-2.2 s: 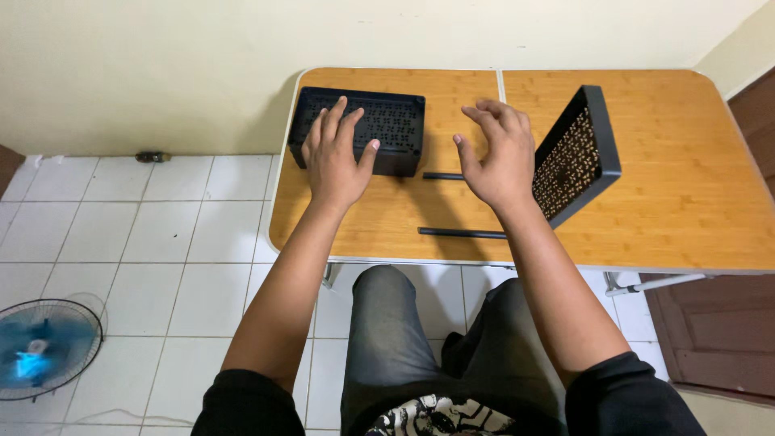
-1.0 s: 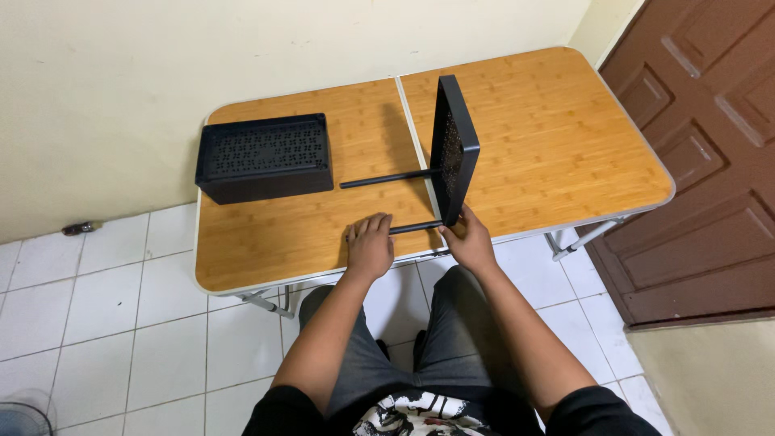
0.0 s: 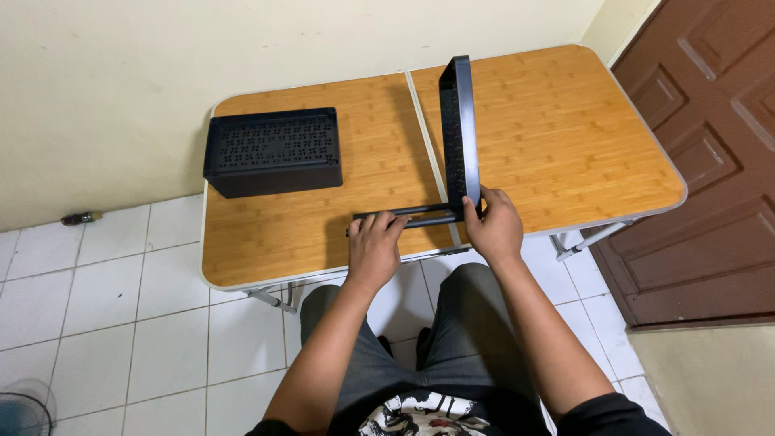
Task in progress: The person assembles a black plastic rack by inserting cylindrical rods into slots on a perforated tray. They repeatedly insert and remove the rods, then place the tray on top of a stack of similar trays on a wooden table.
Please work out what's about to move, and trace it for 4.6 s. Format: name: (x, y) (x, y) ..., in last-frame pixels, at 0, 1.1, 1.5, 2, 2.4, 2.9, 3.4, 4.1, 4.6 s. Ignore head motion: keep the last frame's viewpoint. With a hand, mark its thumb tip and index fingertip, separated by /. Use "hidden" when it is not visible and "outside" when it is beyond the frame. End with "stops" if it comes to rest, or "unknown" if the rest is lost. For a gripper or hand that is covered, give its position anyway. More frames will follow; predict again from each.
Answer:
black perforated tray with attached leg: (459, 143) (442, 164) stops
black cylindrical rod: (406, 224) (393, 215) (395, 220) (393, 220) stops
left hand: (391, 236)/(406, 218) (416, 222)/(420, 203) (418, 223)/(423, 208) (415, 225)/(412, 216) (393, 223)/(404, 219) (396, 222)/(397, 221) (409, 219)/(414, 212) (411, 216)/(416, 215) (419, 230)/(423, 211)
right hand: (466, 199)/(476, 189) (451, 156)/(454, 135) (454, 158)/(453, 143) stops

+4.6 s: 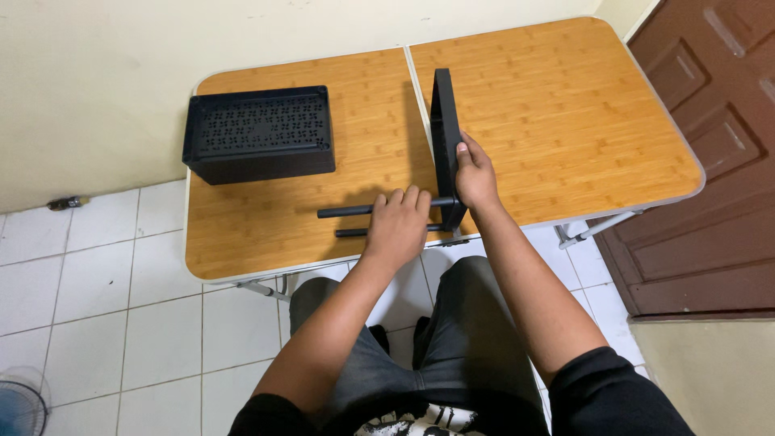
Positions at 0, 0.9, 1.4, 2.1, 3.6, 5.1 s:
left hand: (417, 223)/(420, 204) (409, 207)/(416, 206) (416, 209)/(418, 204) (420, 206)/(410, 207) (416, 209)/(421, 200) (400, 210)/(399, 203)

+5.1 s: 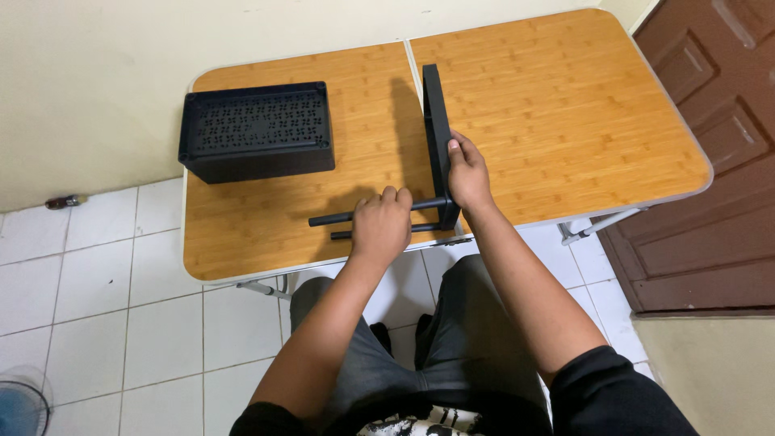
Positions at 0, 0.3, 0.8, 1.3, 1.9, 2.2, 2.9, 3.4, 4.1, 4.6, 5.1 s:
left hand: (401, 213)/(399, 207) (394, 213)/(398, 211) (396, 217)/(401, 216) (406, 214)/(406, 203) (414, 215)/(419, 206) (417, 220)/(423, 213) (423, 222)/(422, 200) (423, 215)/(426, 203) (421, 215)/(425, 214) (427, 219)/(432, 197) (426, 209)/(424, 207)

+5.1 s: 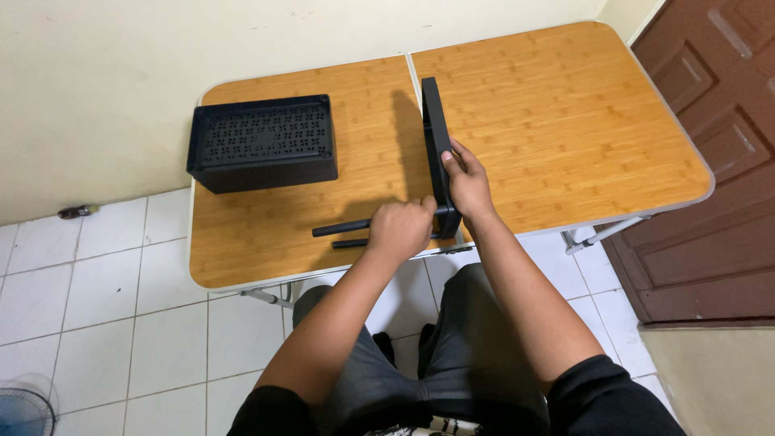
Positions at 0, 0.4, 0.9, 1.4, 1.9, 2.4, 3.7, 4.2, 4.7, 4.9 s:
left hand: (424, 216)/(422, 213) (419, 223)/(426, 220) (419, 225)/(421, 221) (436, 236)/(431, 214) (426, 229)/(427, 218) (422, 224)/(427, 222) (419, 225)/(411, 223) (408, 229)/(412, 225) (406, 225)/(408, 223) (416, 221)/(414, 203)

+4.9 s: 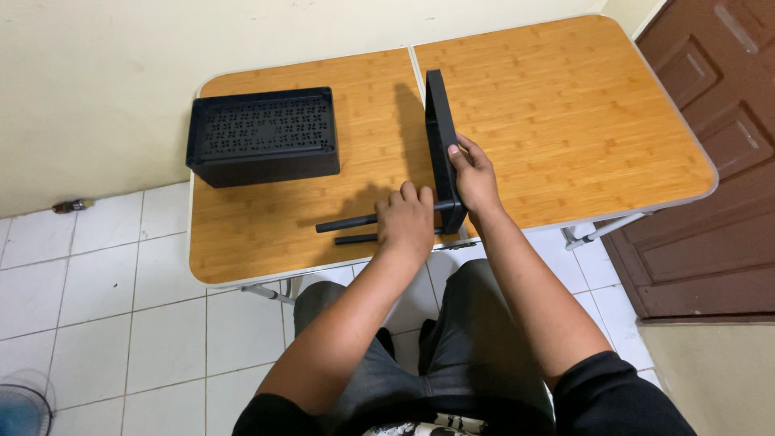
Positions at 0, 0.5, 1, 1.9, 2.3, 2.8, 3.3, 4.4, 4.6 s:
left hand: (421, 217)/(419, 199) (417, 219)/(424, 210) (423, 225)/(428, 220) (434, 223)/(431, 209) (429, 223)/(429, 214) (430, 215)/(430, 212) (448, 213)/(436, 201) (428, 205)/(436, 189) (430, 206)/(428, 199)
right hand: (452, 148)/(451, 135) (453, 149)/(453, 136) (452, 150)/(451, 136) (453, 150)/(453, 137) (454, 148)/(453, 134) (454, 147)/(454, 133) (455, 148)/(454, 135) (458, 148)/(459, 140) (452, 161)/(448, 165)

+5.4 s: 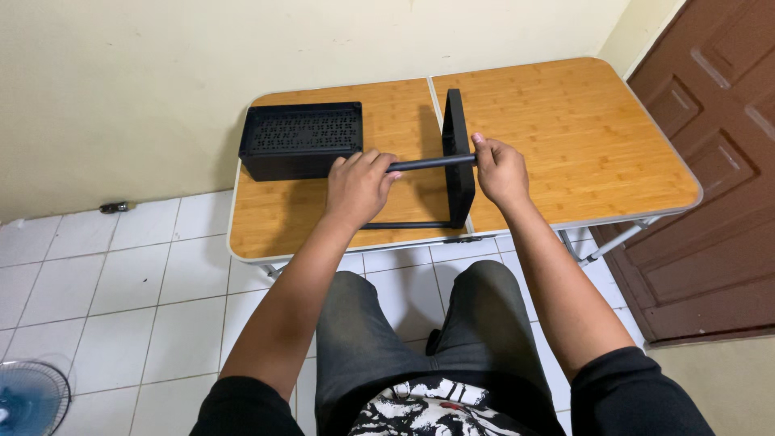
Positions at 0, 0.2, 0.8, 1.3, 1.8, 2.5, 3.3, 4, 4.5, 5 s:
black cylindrical rod: (406, 166) (399, 165) (343, 157) (293, 157) (286, 146) (292, 135) (299, 135) stops
left hand: (401, 174)/(393, 165) (378, 176)/(375, 166) (309, 168)/(312, 155) (253, 164)/(256, 152) (249, 151)/(252, 142) (250, 140)/(260, 129) (256, 137)/(251, 123) (333, 125)/(330, 109) (406, 166)/(408, 155) (421, 219)/(426, 208)
right hand: (475, 135)/(477, 161) (475, 136)/(473, 166) (399, 152)/(405, 151) (351, 154)/(347, 146) (339, 147)/(334, 141) (333, 128)/(328, 124) (340, 127)/(340, 112) (439, 102)/(445, 84) (486, 173)/(486, 147) (443, 210)/(457, 185)

